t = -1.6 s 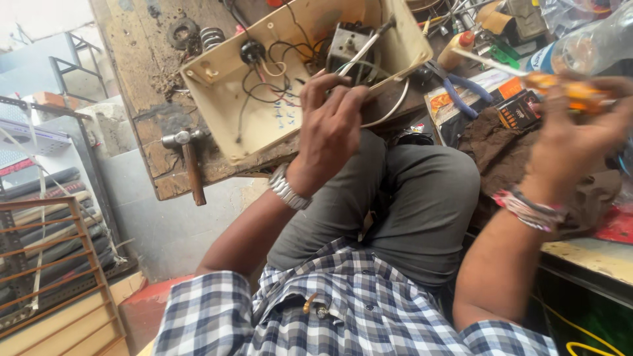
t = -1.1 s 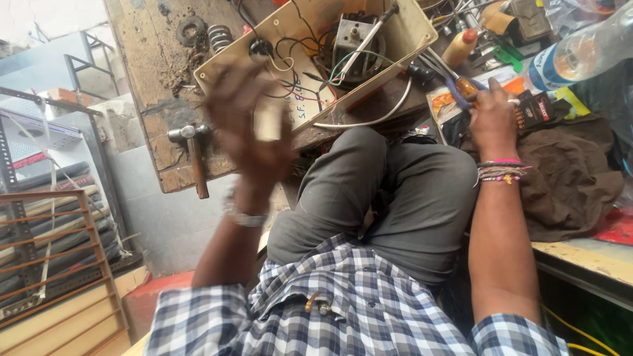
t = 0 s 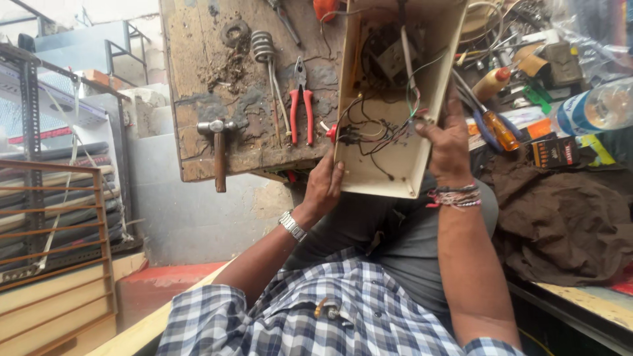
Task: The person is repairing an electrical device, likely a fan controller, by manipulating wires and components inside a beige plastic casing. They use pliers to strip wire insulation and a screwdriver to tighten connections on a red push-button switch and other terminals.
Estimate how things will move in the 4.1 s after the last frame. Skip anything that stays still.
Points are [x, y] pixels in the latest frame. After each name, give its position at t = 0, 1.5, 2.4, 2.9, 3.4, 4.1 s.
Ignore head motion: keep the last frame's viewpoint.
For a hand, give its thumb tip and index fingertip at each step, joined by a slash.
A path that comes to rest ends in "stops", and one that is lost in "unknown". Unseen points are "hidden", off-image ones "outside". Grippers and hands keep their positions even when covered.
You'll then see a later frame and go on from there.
brown wire: [344, 13] [327, 20] [327, 31] [327, 31] [339, 49] [335, 44]
left hand: [342, 163]/[339, 140] [298, 38]/[305, 38] [246, 27]/[257, 45] [256, 15]/[267, 44] [322, 61]/[315, 70] [253, 65]/[248, 74]
right hand: [420, 122]/[444, 71] [449, 103]/[458, 87] [452, 102]/[460, 90] stops

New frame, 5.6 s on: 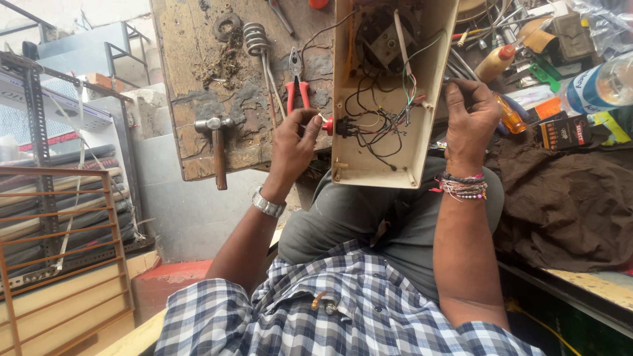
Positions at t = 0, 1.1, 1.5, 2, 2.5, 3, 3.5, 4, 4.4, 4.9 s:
left hand: [321, 119]/[320, 115] [326, 120]/[326, 129] [325, 132]/[328, 124] [329, 126]/[323, 113] [329, 122]/[329, 122] [330, 128]/[331, 128] [328, 129]/[328, 128] [390, 190]/[386, 176] [408, 210]/[404, 177] [442, 173]/[450, 163]
right hand: [450, 85]/[451, 82] [443, 85]/[446, 84] [442, 86]/[445, 85] [441, 87]/[444, 86] [444, 84]/[444, 84] [445, 86]/[448, 81] [448, 89]/[453, 83] [461, 87]/[465, 82] [467, 89]/[472, 83] [490, 95]/[488, 88]

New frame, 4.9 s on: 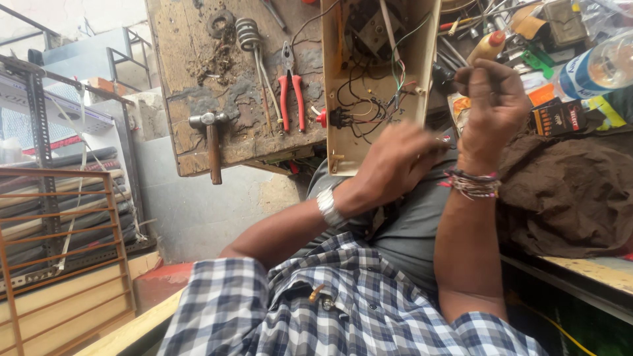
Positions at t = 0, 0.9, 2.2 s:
brown wire: [313, 19] [313, 19] outside
black wire: [374, 136] [394, 121] [394, 97]
left hand: [430, 154]/[438, 143] [326, 70]/[327, 69] [393, 21]/[398, 17]
right hand: [478, 72]/[476, 65] [404, 34]/[408, 23] [403, 39]/[426, 34]

